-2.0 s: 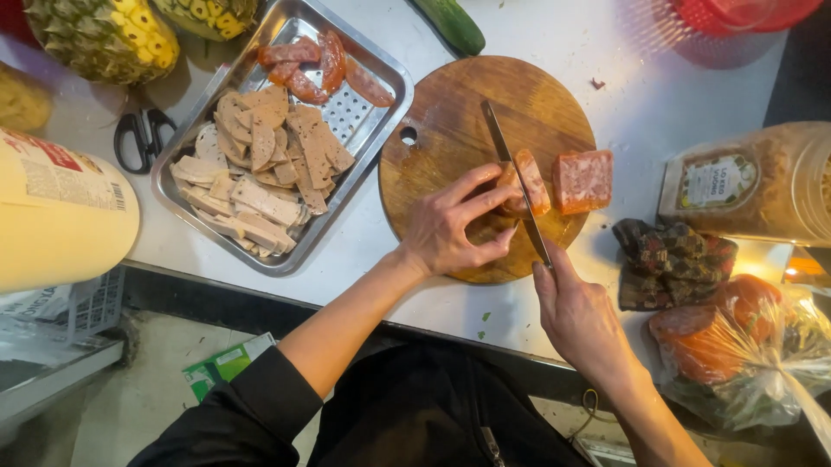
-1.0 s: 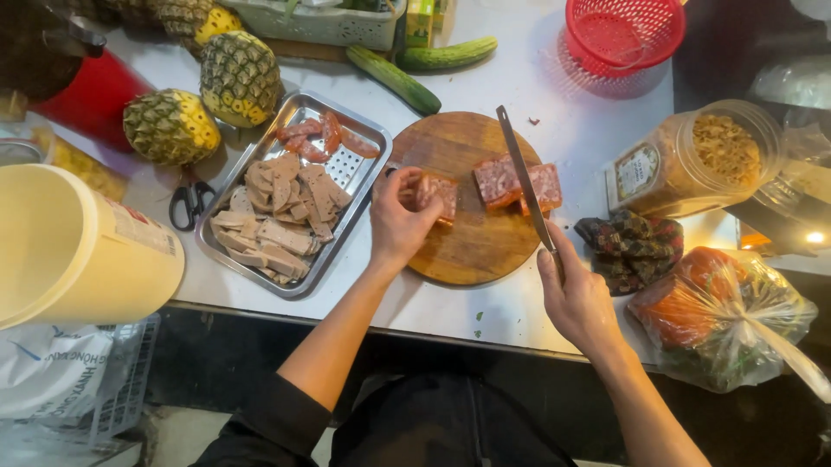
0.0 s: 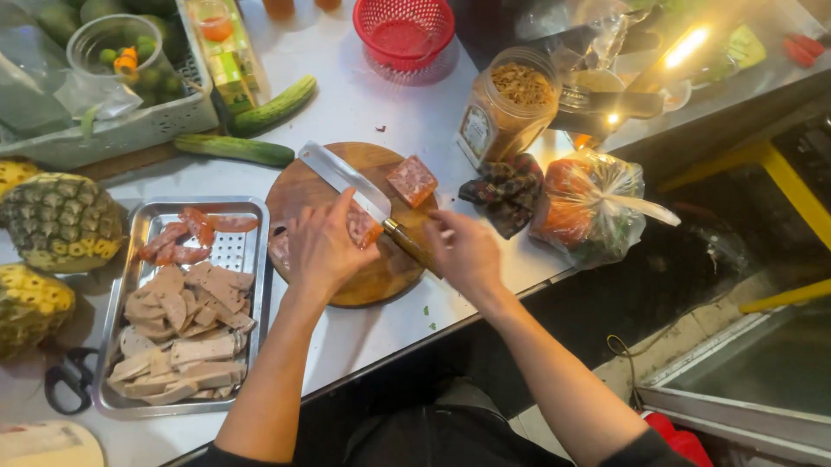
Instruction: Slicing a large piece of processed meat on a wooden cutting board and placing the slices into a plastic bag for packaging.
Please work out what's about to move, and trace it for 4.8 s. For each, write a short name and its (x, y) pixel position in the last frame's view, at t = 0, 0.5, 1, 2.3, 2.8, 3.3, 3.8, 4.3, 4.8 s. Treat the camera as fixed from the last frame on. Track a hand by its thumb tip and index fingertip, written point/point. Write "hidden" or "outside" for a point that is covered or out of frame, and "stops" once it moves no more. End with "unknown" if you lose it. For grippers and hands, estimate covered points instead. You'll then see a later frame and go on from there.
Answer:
chunk of processed meat with orange rind: (361, 226) (505, 224) (643, 230) (640, 175) (660, 195) hidden hidden hidden hidden
clear plastic bag of food: (587, 208) (590, 210) (586, 207) (614, 201) (627, 203) (647, 209) (576, 221) (572, 213) (554, 228)
left hand: (375, 248)/(351, 191) (519, 249)/(495, 193) (669, 232)/(598, 196) (612, 200)/(636, 132) (621, 235)/(605, 218) (779, 100)/(747, 117) (611, 187)/(600, 187) (621, 169)/(603, 179) (533, 189)/(522, 201)
right hand: (422, 229)/(427, 216) (626, 181)/(627, 179) (624, 193)/(596, 178) (750, 110)/(721, 112) (747, 108)/(739, 119) (764, 130)/(726, 120) (606, 142)/(599, 143) (615, 182)/(611, 186) (672, 223)/(681, 247)

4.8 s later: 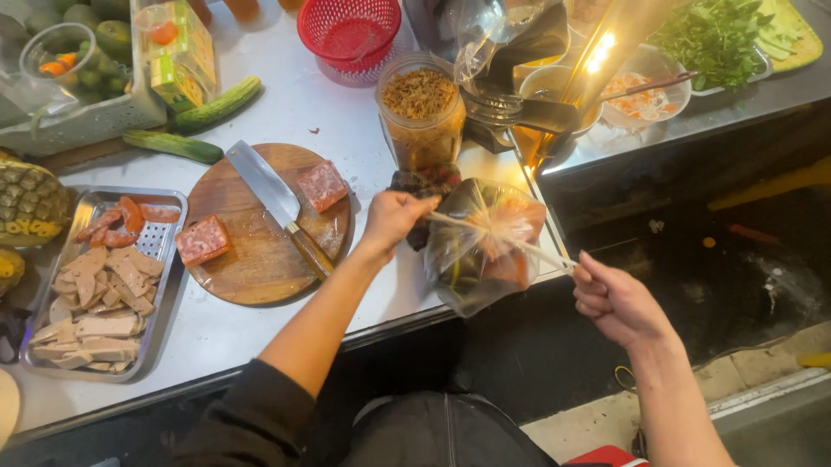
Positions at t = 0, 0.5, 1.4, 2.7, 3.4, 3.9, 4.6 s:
chunk of processed meat with orange rind: (203, 241) (203, 241) (203, 241) (203, 241) (204, 247) (212, 247) (226, 246)
clear plastic bag of food: (483, 244) (483, 254) (484, 250) (492, 244) (526, 236) stops
left hand: (437, 202)/(427, 213) (521, 192)/(506, 214) (459, 172)/(457, 178) (485, 223)/(484, 227) (219, 263)/(209, 222) (226, 252)/(223, 223) (240, 272)/(234, 226)
right hand: (582, 254)/(587, 283) (534, 186)/(526, 169) (486, 215)/(486, 223) (525, 220)/(519, 253) (402, 229)/(398, 206) (287, 277)/(286, 230) (293, 252)/(295, 219)

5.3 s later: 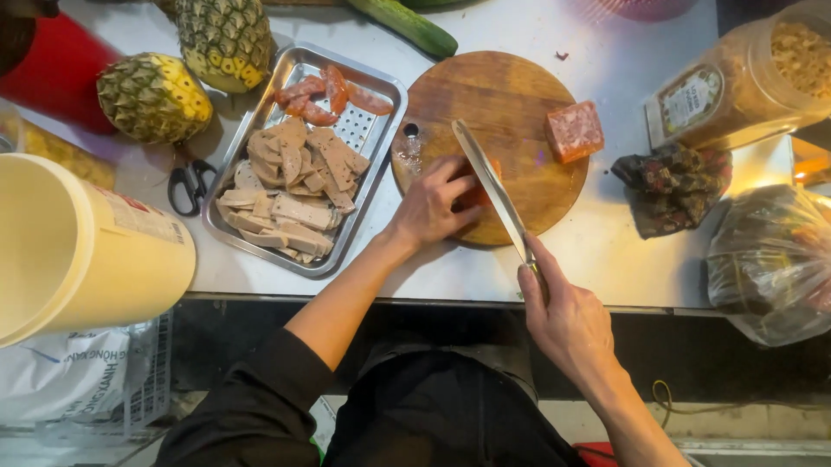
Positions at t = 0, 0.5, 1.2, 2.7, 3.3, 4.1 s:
kitchen knife with wooden handle: (504, 214) (502, 216) (491, 184) (485, 181) (517, 226) (501, 209)
right hand: (521, 274)/(526, 240) (523, 279)/(528, 248) (511, 233)/(510, 210) (512, 233)/(512, 205) (546, 285)/(540, 257) (530, 263)/(526, 231)

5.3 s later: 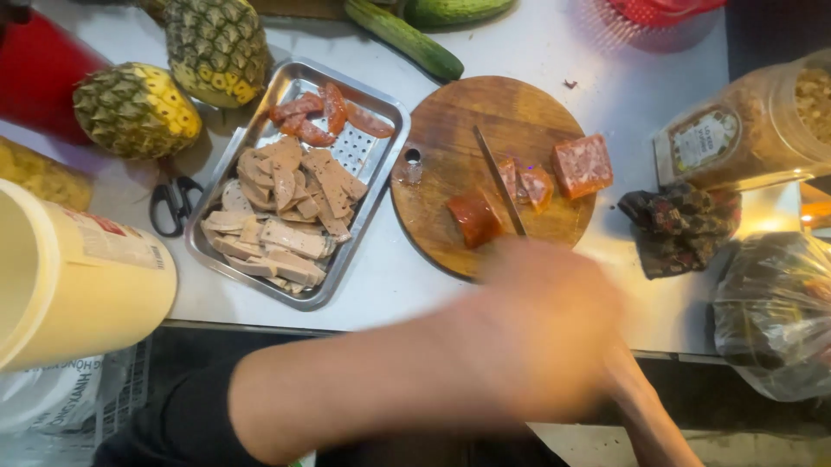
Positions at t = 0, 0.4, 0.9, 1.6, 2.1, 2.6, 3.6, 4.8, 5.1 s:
kitchen knife with wooden handle: (504, 192) (516, 219) (527, 228) (493, 238) (492, 235) (484, 207) (494, 239) (491, 210) (486, 228)
chunk of processed meat with orange rind: (475, 218) (475, 218) (489, 230) (467, 213) stops
left hand: (483, 257)/(488, 224) (572, 246)/(555, 228) (497, 218)/(475, 228) (478, 234)/(474, 211) (472, 235)/(476, 207) stops
right hand: (552, 275)/(536, 262) (542, 283)/(530, 259) (550, 271)/(537, 252) (516, 305)/(517, 271) (514, 298)/(515, 265) (507, 263)/(503, 243) (521, 303)/(520, 268) (517, 263)/(508, 244) (518, 289)/(510, 262)

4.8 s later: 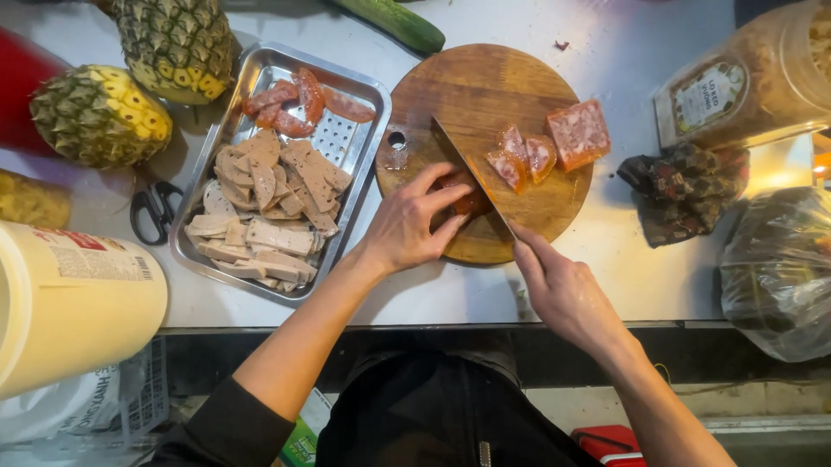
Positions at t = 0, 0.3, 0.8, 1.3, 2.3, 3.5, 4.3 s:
kitchen knife with wooden handle: (486, 192) (482, 212) (484, 211) (503, 231) (486, 226) (492, 235) (480, 223)
right hand: (517, 246)/(506, 226) (518, 274)/(509, 245) (515, 278)/(511, 241) (536, 287)/(529, 252) (516, 291)/(512, 258) (518, 298)/(510, 267) (508, 288)/(506, 256)

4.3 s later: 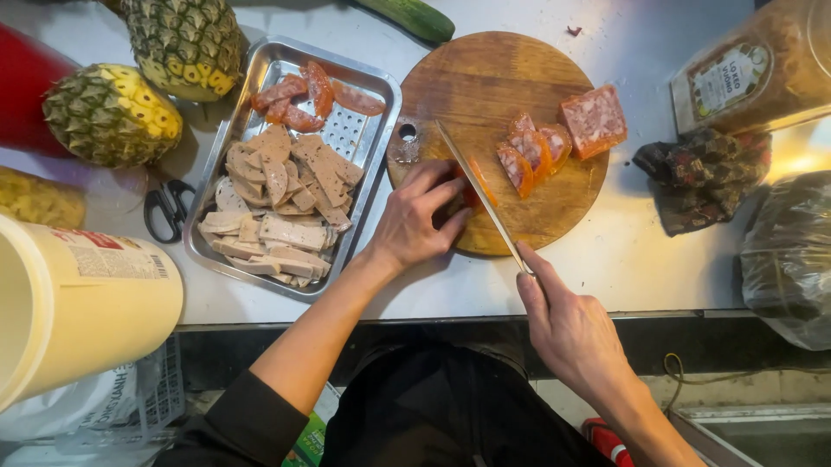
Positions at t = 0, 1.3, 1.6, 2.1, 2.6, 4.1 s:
kitchen knife with wooden handle: (493, 214) (508, 230) (483, 186) (521, 175) (491, 210) (498, 199)
right hand: (525, 279)/(521, 247) (543, 298)/(529, 267) (510, 237)/(499, 212) (550, 253)/(534, 230) (520, 273)/(515, 239) (529, 247)/(514, 229)

